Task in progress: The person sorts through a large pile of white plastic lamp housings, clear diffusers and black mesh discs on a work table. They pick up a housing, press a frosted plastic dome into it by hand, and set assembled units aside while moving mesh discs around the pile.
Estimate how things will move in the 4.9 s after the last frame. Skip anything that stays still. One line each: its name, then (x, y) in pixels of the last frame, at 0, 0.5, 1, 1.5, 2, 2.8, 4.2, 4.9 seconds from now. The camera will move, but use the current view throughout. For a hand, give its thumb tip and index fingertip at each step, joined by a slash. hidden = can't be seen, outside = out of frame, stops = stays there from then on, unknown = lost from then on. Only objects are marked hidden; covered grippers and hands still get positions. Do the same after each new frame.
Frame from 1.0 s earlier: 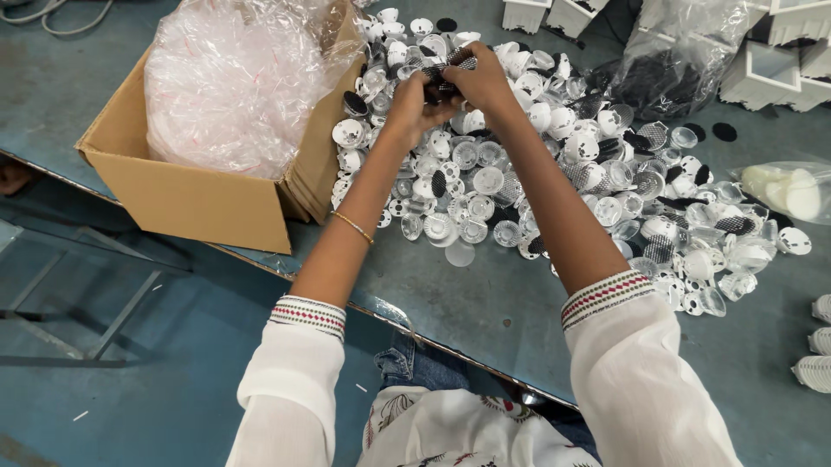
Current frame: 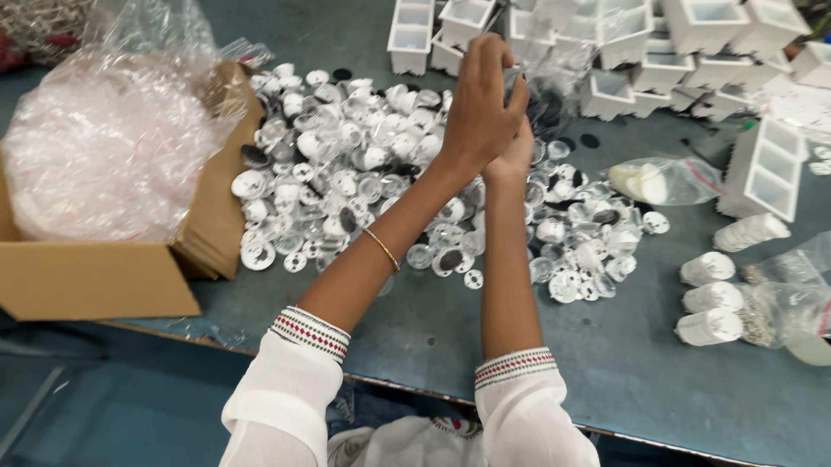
stack of black mesh discs: (514, 93) (653, 100) (563, 95) hidden hidden hidden hidden hidden
clear plastic bag of black discs: (552, 86) (539, 84) (530, 81) (570, 103) (553, 94) stops
small bunch of black mesh discs: hidden hidden hidden hidden hidden (506, 138) (517, 156) (478, 170)
left hand: (516, 82)/(502, 66) (572, 70)/(581, 47) (570, 132)/(586, 125) (577, 124)/(592, 102) (501, 166)/(512, 148) (518, 123)/(517, 133) (518, 133)/(533, 137) (483, 186)/(483, 176)
right hand: (516, 104)/(503, 96) (669, 81)/(656, 73) (551, 62)/(556, 78) (623, 122)/(636, 138) (563, 192)/(561, 177) (535, 191)/(533, 176) (538, 164)/(534, 168) (574, 166)/(578, 174)

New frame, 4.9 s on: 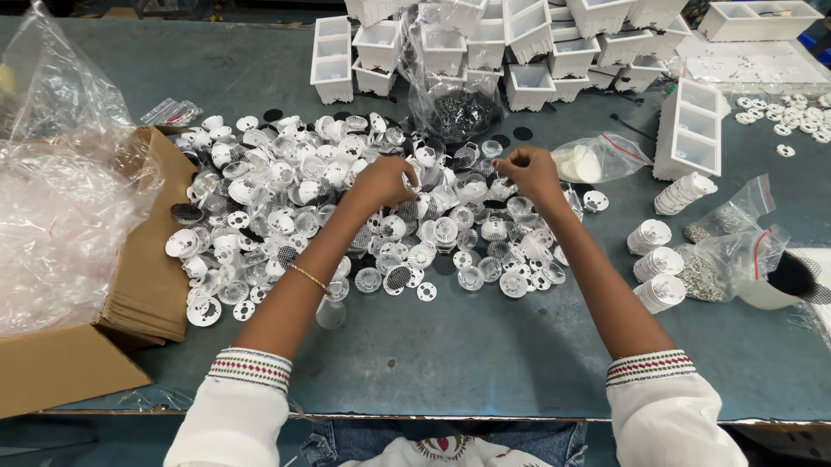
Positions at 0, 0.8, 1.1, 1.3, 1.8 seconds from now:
small bunch of black mesh discs: (404, 184) (360, 188) (354, 197) (370, 197) (351, 189)
left hand: (411, 199)/(410, 189) (363, 174)/(369, 165) (371, 181)/(369, 181) (386, 204)/(379, 200) (365, 171)/(363, 176)
right hand: (495, 162)/(501, 170) (433, 220)/(428, 191) (433, 210)/(435, 201) (437, 206)/(443, 199) (463, 214)/(452, 199)

